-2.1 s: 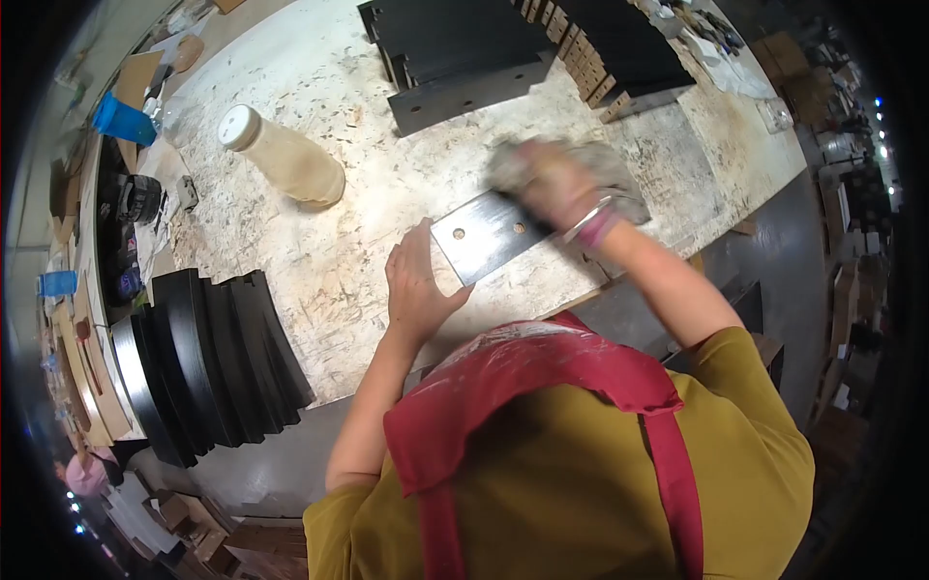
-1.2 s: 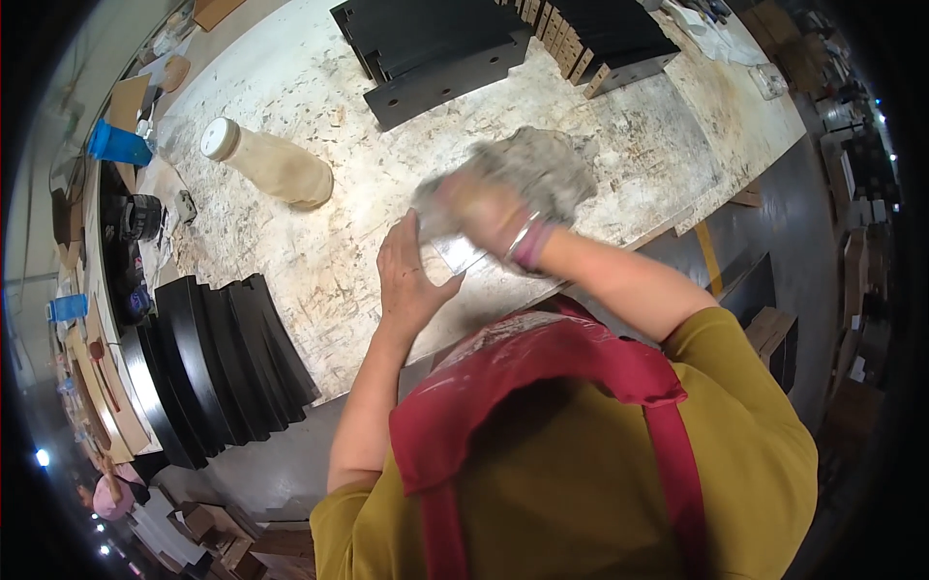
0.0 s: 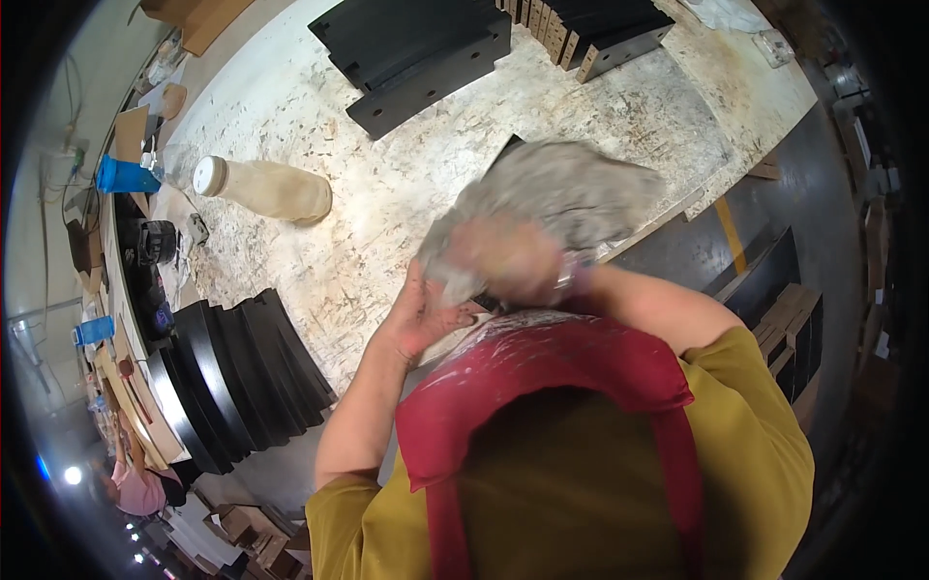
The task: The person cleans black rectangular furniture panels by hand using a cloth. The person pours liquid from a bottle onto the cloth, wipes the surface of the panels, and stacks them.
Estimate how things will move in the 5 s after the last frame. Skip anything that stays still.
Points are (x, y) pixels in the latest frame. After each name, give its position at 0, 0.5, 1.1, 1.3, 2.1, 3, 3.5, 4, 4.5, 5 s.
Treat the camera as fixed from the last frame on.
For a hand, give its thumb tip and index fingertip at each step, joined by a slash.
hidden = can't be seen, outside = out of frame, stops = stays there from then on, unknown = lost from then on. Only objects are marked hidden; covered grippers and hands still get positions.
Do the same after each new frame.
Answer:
gray wiping cloth: (552, 200) (519, 194) (565, 182) (569, 180) (593, 157) (607, 155) (602, 159) (591, 143) (526, 197) (585, 146)
black rectangular panel: (493, 239) (460, 240) (467, 216) (466, 216) (471, 205) (300, 353) stops
black rectangular panel: (430, 84) (430, 84) (430, 84) (430, 84) (430, 84) (430, 84) (472, 192) (498, 224) (458, 229) (456, 184)
left hand: (414, 253)/(470, 261) (415, 258)/(474, 256) (414, 252)/(471, 250) (413, 253)/(472, 251) (487, 254)/(441, 203) (334, 223)/(300, 189) (418, 217)/(422, 213) (444, 241)/(448, 231) (431, 240)/(440, 230) (407, 232)/(408, 223)
right hand: (485, 258)/(450, 251) (463, 246)/(458, 235) (500, 243)/(478, 235) (505, 192)/(504, 181) (581, 139)/(565, 103) (582, 145)/(570, 112) (552, 150)/(548, 117) (516, 149)/(514, 149) (478, 270)/(450, 261) (564, 158)/(562, 144)

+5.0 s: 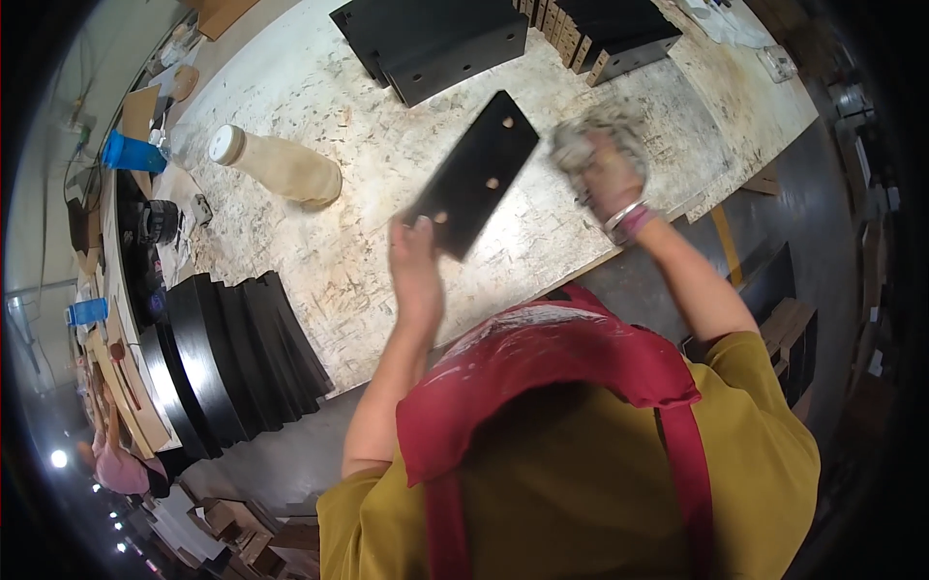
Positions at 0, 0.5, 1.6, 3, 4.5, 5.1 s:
gray wiping cloth: (598, 148) (605, 165) (547, 151) (615, 155) (633, 165) (632, 169)
black rectangular panel: (470, 174) (462, 199) (481, 205) (306, 312) (298, 334) (298, 334)
black rectangular panel: (460, 61) (460, 61) (460, 61) (460, 61) (469, 68) (490, 188)
left hand: (419, 217)/(420, 208) (461, 284)/(404, 230) (460, 283)/(410, 229) (281, 364)/(276, 336) (426, 94)/(400, 94) (440, 193)/(423, 187)
right hand: (577, 158)/(576, 144) (524, 178)/(521, 155) (526, 186)/(521, 171) (617, 156)/(604, 123) (602, 174)/(602, 138) (637, 148)/(630, 129)

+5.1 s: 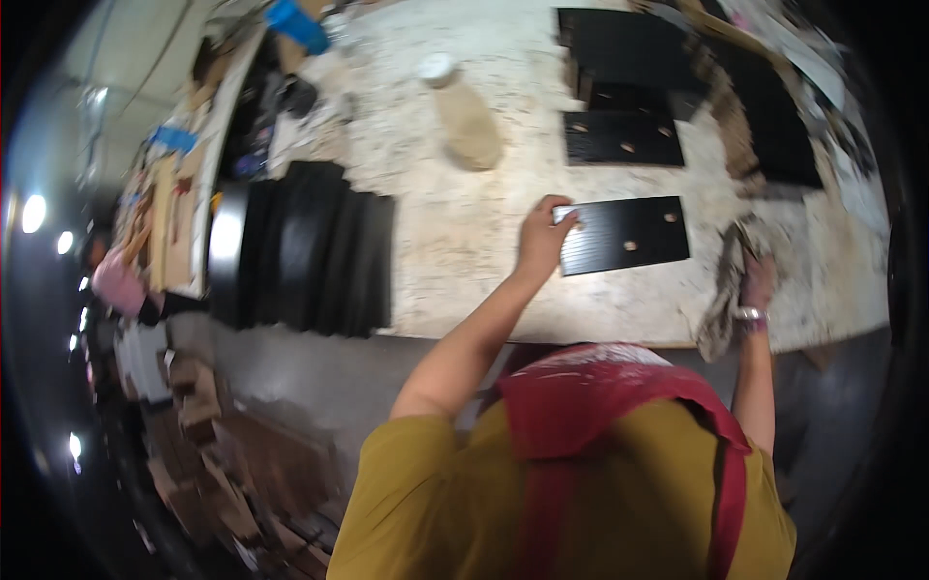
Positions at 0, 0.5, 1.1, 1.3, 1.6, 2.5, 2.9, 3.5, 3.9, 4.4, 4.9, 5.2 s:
gray wiping cloth: (729, 283) (678, 242) (747, 290) (723, 290) (667, 273) (700, 268) (691, 268) (700, 261) (690, 266) (678, 266) (711, 289) (698, 304)
black rectangular panel: (621, 235) (606, 262) (643, 261) (634, 254) (689, 247) (600, 244) (600, 245) (618, 242) (615, 238) (620, 244) (628, 238) (539, 245)
left hand: (579, 215)/(567, 201) (573, 290)/(575, 217) (579, 289)/(589, 216) (579, 288)/(587, 215) (585, 286)/(587, 216) (548, 228)/(582, 287) (543, 231)/(582, 275) (593, 216)/(606, 191) (597, 218)/(616, 195) (599, 220)/(618, 199) (611, 251)/(603, 202) (542, 290)/(532, 244)
right hand: (742, 268)/(744, 249) (639, 248)/(636, 230) (702, 266)/(705, 249) (697, 279)/(703, 264) (606, 257)/(604, 241) (651, 235)/(652, 218) (616, 258)/(618, 242) (671, 221)/(668, 195) (646, 238)/(640, 219) (651, 234)/(649, 217) (730, 273)/(739, 246) (720, 286)/(725, 252)

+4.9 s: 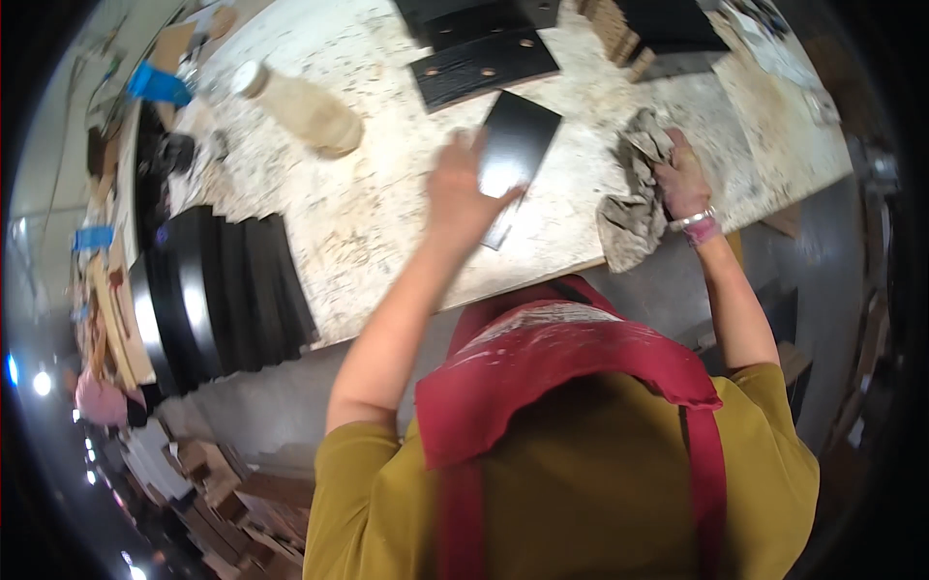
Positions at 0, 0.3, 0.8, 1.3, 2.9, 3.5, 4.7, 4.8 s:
gray wiping cloth: (639, 188) (631, 209) (627, 199) (599, 155) (690, 170) (671, 198) (636, 210) (635, 209)
plastic bottle with white cap: (303, 112) (303, 112) (303, 112) (303, 112) (303, 112) (321, 90) (545, 144) (547, 148)
black rectangular panel: (511, 162) (412, 205) (337, 236) stops
left hand: (508, 183)/(481, 137) (448, 249)/(418, 206) (445, 127)/(406, 67) (499, 214)/(468, 140) (370, 172)/(298, 148) (364, 106)/(317, 84) (507, 161)/(559, 119) (513, 175)/(550, 122)
right hand: (654, 165)/(655, 135) (649, 183)/(643, 146) (642, 190)/(637, 151) (515, 179)/(507, 154) (717, 156)/(705, 137) (682, 209)/(696, 185) (675, 194)/(644, 168) (672, 194)/(640, 169)

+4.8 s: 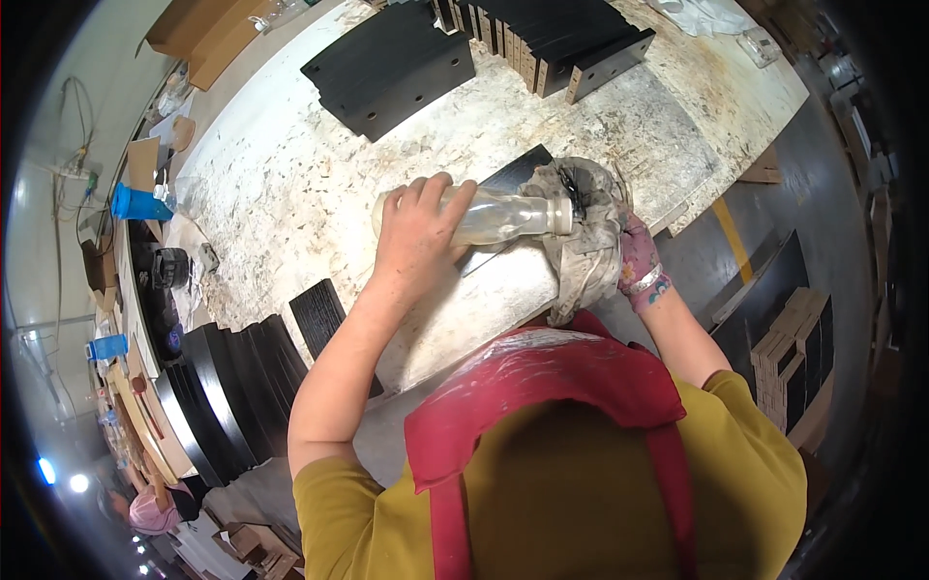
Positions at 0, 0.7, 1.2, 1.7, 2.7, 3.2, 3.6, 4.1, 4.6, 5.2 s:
gray wiping cloth: (585, 232) (663, 174) (561, 178) (549, 167) (496, 205) (554, 208) (594, 212) (630, 182) (556, 184) (442, 212)
plastic bottle with white cap: (473, 215) (286, 157) stops
black rectangular panel: (512, 177) (512, 177) (489, 209) (486, 213) (491, 206) (475, 217) (492, 201) (497, 201) (466, 223) (454, 232)
left hand: (459, 242)/(474, 186) (319, 173)/(263, 169) (475, 265)/(428, 209) (475, 266)/(430, 209) (477, 262)/(417, 205) (479, 264)/(422, 208) (471, 268)/(424, 209) (453, 239)/(470, 238) (408, 254)/(468, 255) (407, 262)/(463, 263)
right hand: (616, 205)/(580, 191) (696, 178)/(684, 160) (522, 153)/(514, 140) (535, 149)/(524, 131) (440, 208)/(440, 190) (524, 168)/(518, 150) (588, 187)/(584, 168) (615, 165)/(621, 139) (509, 166)/(507, 154) (441, 216)/(432, 201)

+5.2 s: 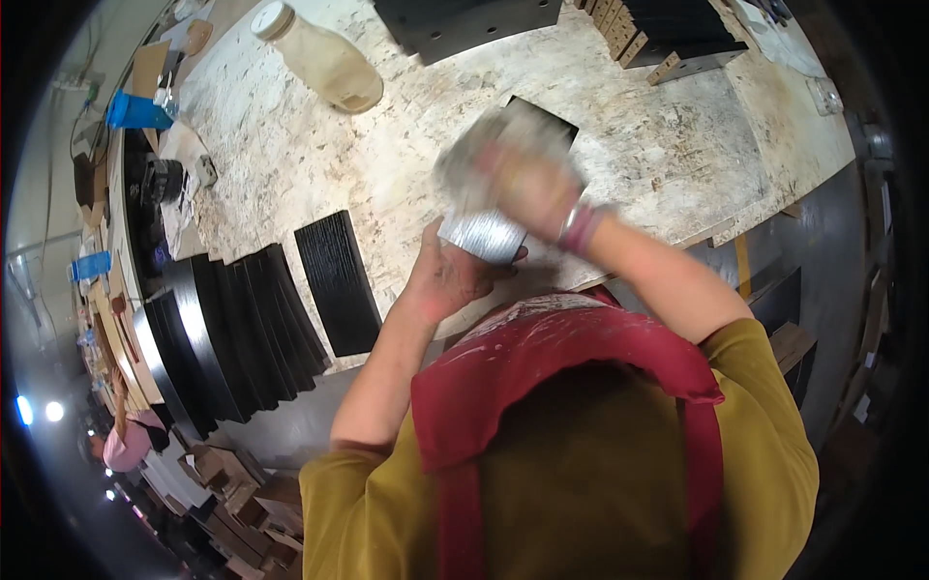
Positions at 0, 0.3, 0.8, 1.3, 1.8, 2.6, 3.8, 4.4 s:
gray wiping cloth: (493, 159) (518, 204) (547, 167) (547, 167) (575, 155) (570, 158) (612, 137) (579, 148)
black rectangular panel: (505, 186) (522, 143) (488, 185) (484, 204) (442, 195) (307, 303) (328, 299) (328, 299)
black rectangular panel: (488, 28) (488, 28) (488, 28) (488, 28) (488, 28) (488, 28) (536, 189) (512, 195)
left hand: (441, 207)/(499, 219) (438, 210)/(494, 217) (425, 208)/(489, 219) (477, 232)/(440, 188) (460, 252)/(418, 210) (362, 245)/(325, 215) (482, 217)/(479, 208) (474, 214)/(480, 214)
right hand: (492, 164)/(485, 145) (498, 214)/(478, 193) (522, 174)/(505, 149) (529, 164)/(511, 143) (581, 137)/(565, 93) (565, 144)/(555, 109) (579, 122)/(574, 116) (576, 168)/(580, 150)

